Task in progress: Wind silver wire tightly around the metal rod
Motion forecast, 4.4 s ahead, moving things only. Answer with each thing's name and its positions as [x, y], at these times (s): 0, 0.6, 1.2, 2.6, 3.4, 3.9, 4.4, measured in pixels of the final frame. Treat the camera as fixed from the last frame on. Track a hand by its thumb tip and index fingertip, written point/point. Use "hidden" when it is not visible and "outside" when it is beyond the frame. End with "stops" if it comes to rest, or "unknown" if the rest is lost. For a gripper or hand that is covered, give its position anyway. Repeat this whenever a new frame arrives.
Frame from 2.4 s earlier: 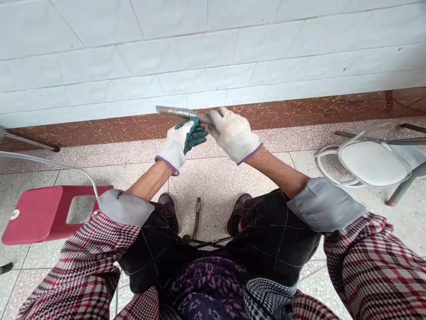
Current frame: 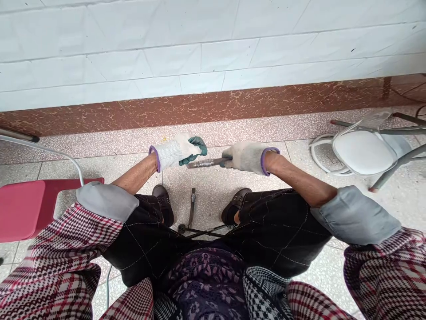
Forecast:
metal rod wound with silver wire: hidden [211, 152] [216, 133] [213, 154] [212, 154] [220, 125] [212, 170]
left hand: [200, 155]/[205, 154] [200, 147]/[202, 146] unknown

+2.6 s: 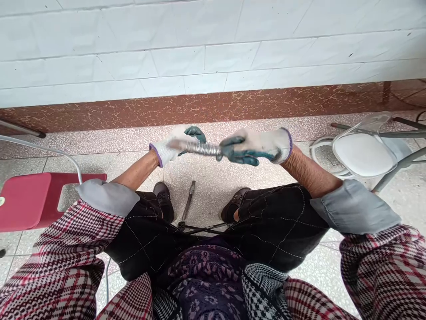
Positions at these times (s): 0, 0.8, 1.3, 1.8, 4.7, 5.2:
metal rod wound with silver wire: [214, 150] [214, 150] [222, 124] [213, 166] hidden [225, 134]
right hand: [219, 157]/[221, 160] [221, 158]/[220, 160] [226, 131]/[229, 136] [217, 173]/[222, 172] unknown

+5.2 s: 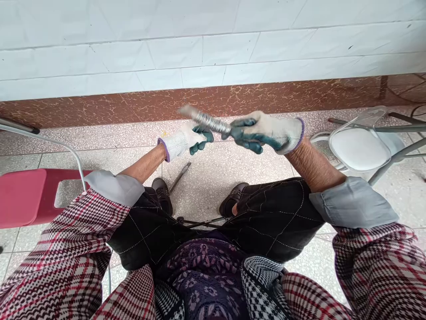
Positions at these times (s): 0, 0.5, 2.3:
metal rod wound with silver wire: [223, 128] [222, 140] [219, 150]
right hand: [224, 140]/[224, 141] [225, 143]/[228, 145] [224, 156]/[226, 156]

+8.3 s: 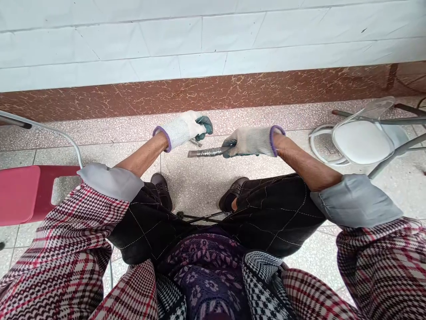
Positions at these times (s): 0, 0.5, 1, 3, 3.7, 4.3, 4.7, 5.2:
metal rod wound with silver wire: [220, 151] [224, 128] [226, 131] [229, 130] [228, 128] [227, 126] [220, 117] [218, 152]
left hand: [210, 135]/[211, 131] [212, 139]/[211, 138] [217, 143]/[215, 138] [211, 142]/[215, 137] [210, 139]/[212, 138] [218, 131]/[211, 133] [216, 127]/[219, 126] unknown
right hand: [225, 154]/[226, 152] [225, 142]/[225, 140] [230, 138]/[231, 137] [233, 138]/[236, 138] unknown

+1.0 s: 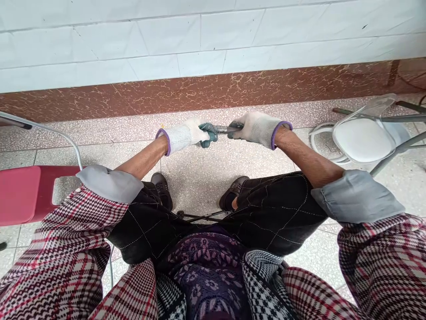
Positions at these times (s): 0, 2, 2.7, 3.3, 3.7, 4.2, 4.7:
metal rod wound with silver wire: [226, 130] [228, 129] [227, 127] [226, 124] [219, 116] [217, 151] [228, 112]
left hand: [216, 142]/[214, 137] [210, 142]/[214, 136] [209, 138]/[211, 137] [217, 130]/[210, 132] [215, 126]/[218, 125] unknown

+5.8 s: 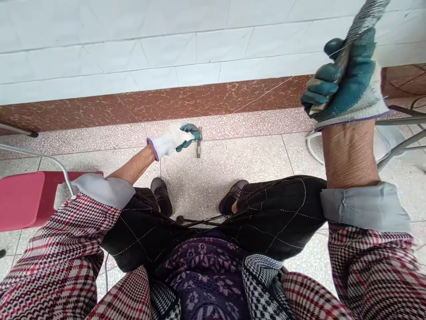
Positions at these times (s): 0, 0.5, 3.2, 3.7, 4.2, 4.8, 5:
metal rod wound with silver wire: [353, 37] [260, 79] hidden [220, 120] [225, 138] [217, 155] [219, 163]
left hand: [194, 141]/[198, 141] [202, 116]/[209, 106] [208, 147]/[208, 145] [214, 136]/[215, 132] [213, 147]/[215, 142] [215, 150]/[213, 147] [213, 156]/[214, 151]
right hand: [337, 28]/[325, 58] [245, 92]/[249, 100] unknown

